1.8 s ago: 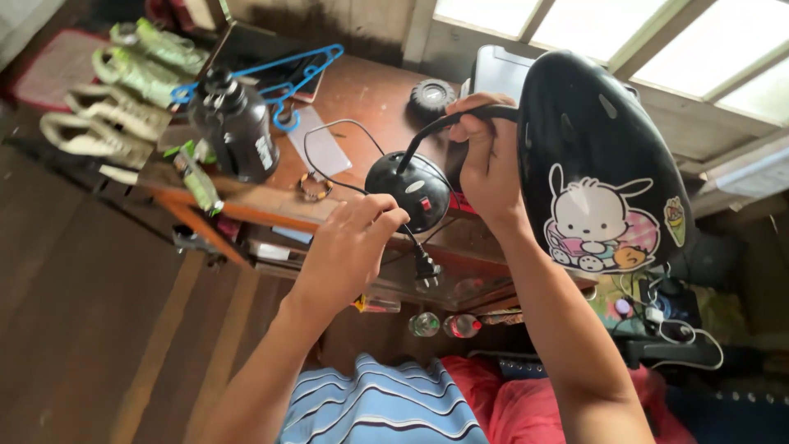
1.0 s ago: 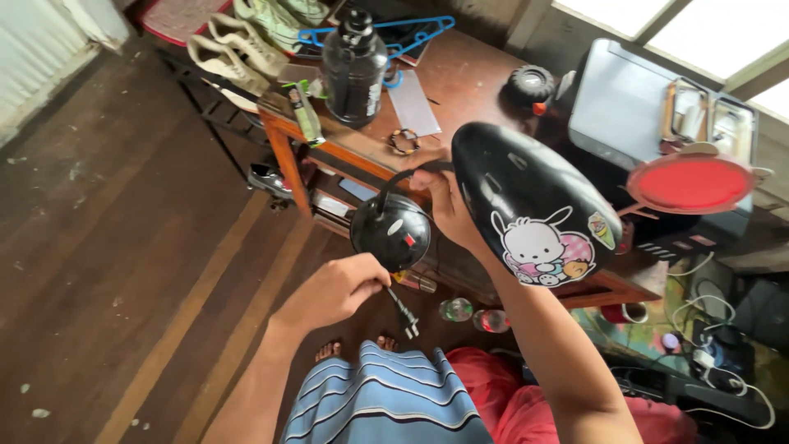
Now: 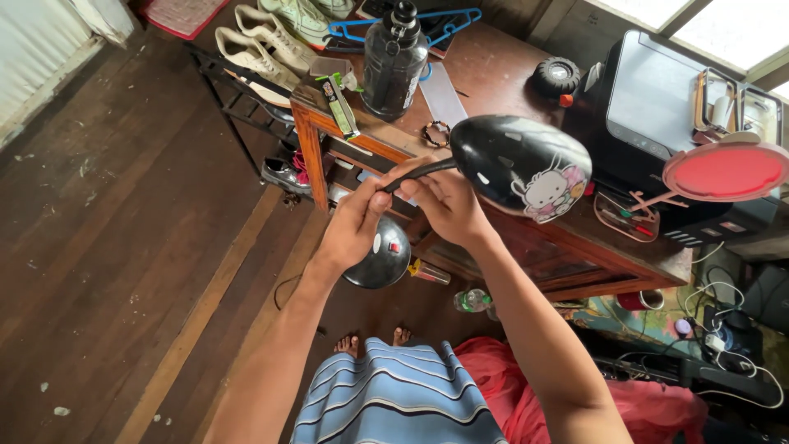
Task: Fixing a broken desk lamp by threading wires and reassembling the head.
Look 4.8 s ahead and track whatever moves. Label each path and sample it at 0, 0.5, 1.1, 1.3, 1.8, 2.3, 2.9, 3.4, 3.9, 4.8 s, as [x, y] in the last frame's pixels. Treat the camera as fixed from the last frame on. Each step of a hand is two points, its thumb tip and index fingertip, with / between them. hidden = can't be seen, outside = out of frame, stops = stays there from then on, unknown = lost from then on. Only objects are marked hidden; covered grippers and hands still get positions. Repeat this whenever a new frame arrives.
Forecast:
black gooseneck desk lamp with cartoon sticker and cord: [401, 180] [396, 180] [408, 197] [402, 191] [355, 173] [364, 201] [367, 228] [366, 214] [342, 179] [322, 147]
left hand: [385, 193]/[388, 193] [385, 191]/[388, 200] [400, 204]/[400, 214] [391, 200]/[393, 215] [343, 186]/[351, 202] [358, 207]/[358, 217] [379, 235]/[374, 240] [366, 223]/[361, 235] [343, 191]/[348, 210] [324, 165]/[342, 194]
right hand: [406, 184]/[396, 174] [382, 215]/[364, 219] [365, 228]/[362, 225] [365, 230]/[359, 228] [433, 241]/[435, 236] [458, 252]/[454, 238] [447, 184]/[454, 172] [471, 180]/[461, 169] [395, 254]/[387, 256] [371, 294]/[369, 291]

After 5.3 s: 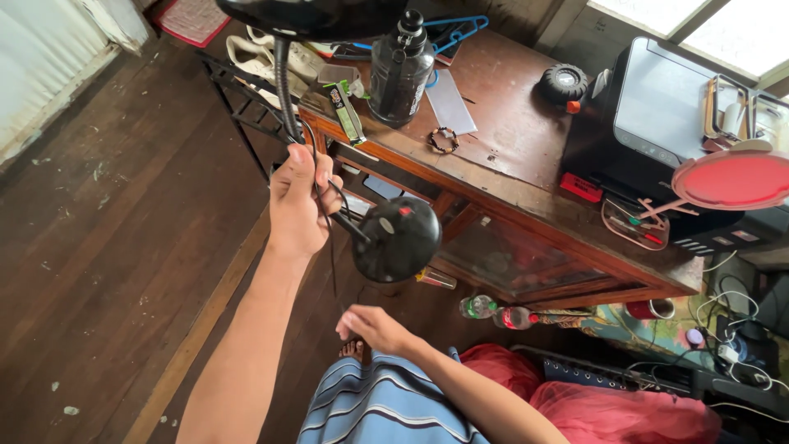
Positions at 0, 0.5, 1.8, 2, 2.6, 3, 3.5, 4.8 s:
black gooseneck desk lamp with cartoon sticker and cord: [293, 133] [317, 155] [397, 162] [405, 159] [414, 154] [414, 156] [386, 170] [337, 125]
left hand: [295, 150]/[311, 179] [313, 172]/[322, 202] [384, 185]/[392, 210] [399, 192]/[408, 188] [421, 212]/[404, 185] [415, 205]/[418, 193] [399, 184]/[407, 177] [349, 146]/[359, 164]
right hand: [347, 316]/[342, 329] [405, 229]/[405, 229] [405, 169]/[406, 170] [415, 161]/[425, 166] [422, 156]/[433, 158] [418, 156]/[429, 160] [410, 207]/[415, 175] [491, 274]/[476, 280]

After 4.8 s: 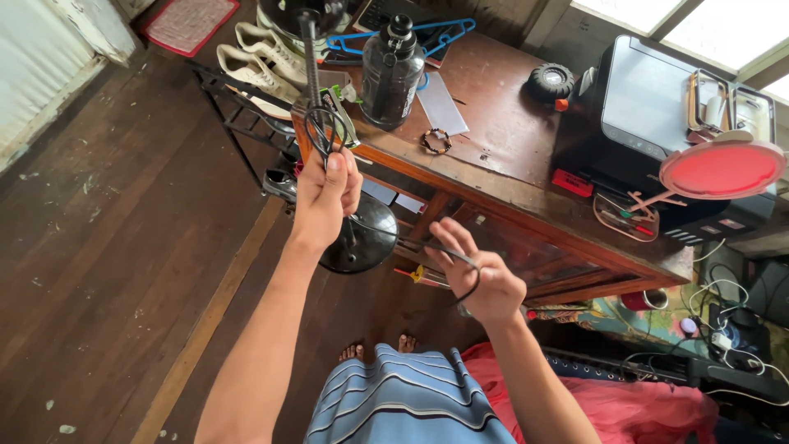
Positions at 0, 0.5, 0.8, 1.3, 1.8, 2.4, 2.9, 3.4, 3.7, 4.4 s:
black gooseneck desk lamp with cartoon sticker and cord: [323, 136] [360, 158] [373, 167] [373, 168] [351, 148] [333, 145] [363, 167] [395, 178] [400, 188] [387, 181]
left hand: [335, 156]/[347, 173] [370, 174]/[373, 194] [382, 188]/[396, 157] [401, 193]/[395, 166] [366, 165]/[376, 174] [349, 163]/[350, 183] [405, 212]/[374, 201] [420, 215]/[404, 210] [424, 219]/[402, 221] [400, 199]/[394, 205]
right hand: [485, 274]/[470, 281] [452, 189]/[433, 193] [425, 161]/[407, 153] [388, 169]/[386, 156] [394, 217]/[387, 204] [435, 285]/[429, 284] [466, 209]/[451, 204] [413, 174]/[404, 175] [414, 172]/[412, 169] [426, 188]/[431, 193]

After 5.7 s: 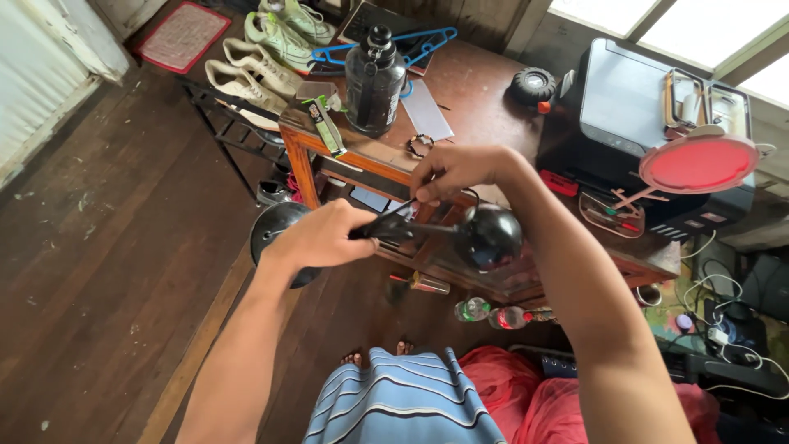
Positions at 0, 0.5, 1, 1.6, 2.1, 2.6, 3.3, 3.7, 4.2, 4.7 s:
black gooseneck desk lamp with cartoon sticker and cord: [382, 228] [381, 221] [389, 232] [379, 229] [338, 172] [373, 221] [421, 270] [388, 255] [348, 199] [369, 205]
left hand: [373, 246]/[371, 239] [372, 241]/[398, 199] [380, 250]/[386, 239] [370, 245]/[381, 237] [351, 189]/[349, 182] [378, 238]/[370, 224] [423, 287]/[411, 273] [398, 270]/[388, 257] [355, 212]/[348, 199] [352, 215]/[355, 205]
right hand: [423, 202]/[418, 202] [426, 221]/[417, 224] [442, 225]/[427, 226] [438, 227]/[431, 225] [414, 275]/[406, 272] [416, 278]/[396, 273] [380, 162]/[375, 157] [430, 170]/[424, 170] [415, 247]/[411, 254] [369, 327]/[379, 317]

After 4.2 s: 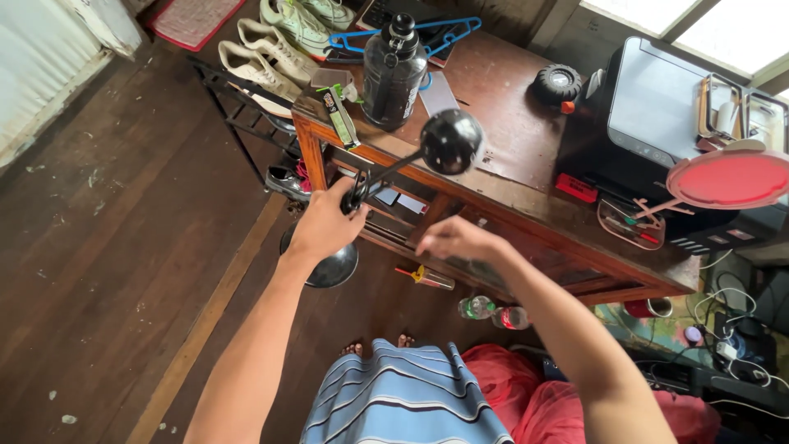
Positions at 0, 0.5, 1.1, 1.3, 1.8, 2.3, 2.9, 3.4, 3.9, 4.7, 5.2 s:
black gooseneck desk lamp with cartoon sticker and cord: [359, 192] [380, 200] [405, 264] [402, 253] [363, 218] [358, 188] [401, 263] [401, 263] [367, 215] [380, 214] [386, 218]
left hand: [366, 207]/[359, 193] [361, 209]/[365, 199] [388, 257]/[392, 257] [387, 256]/[397, 241] [360, 230]/[377, 190] [351, 199]/[356, 186] [396, 257]/[408, 251] [382, 266]/[407, 222] [370, 220]/[373, 197] [373, 219]/[368, 220] [382, 226]/[379, 221]
right hand: [424, 244]/[419, 251] [375, 325]/[386, 315] [418, 167]/[408, 165] [420, 153]/[422, 153] [459, 183]/[450, 184] [406, 299]/[397, 299] [396, 249]/[390, 240] [448, 195]/[442, 195] [429, 237]/[424, 243] [408, 295]/[404, 269] [427, 235]/[436, 221]

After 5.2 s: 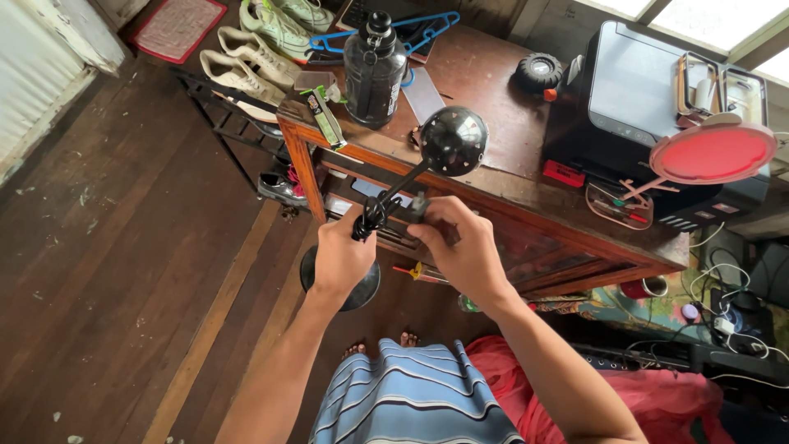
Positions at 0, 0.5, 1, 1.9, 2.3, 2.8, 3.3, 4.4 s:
black gooseneck desk lamp with cartoon sticker and cord: [374, 213] [374, 214] [382, 209] [347, 193] [348, 196] [360, 200] [382, 214] [434, 179]
left hand: [371, 222]/[368, 217] [368, 222]/[367, 221] [379, 221]/[378, 215] [364, 203]/[360, 193] [360, 212]/[363, 201] [377, 221]/[370, 212] [386, 233]/[395, 225] [412, 201]/[417, 184]
right hand: [415, 227]/[422, 212] [404, 222]/[396, 205] [409, 212]/[396, 197] [384, 259]/[362, 243] [392, 270]/[366, 256] [393, 236]/[398, 215] [405, 203]/[406, 198] [450, 175]/[455, 159]

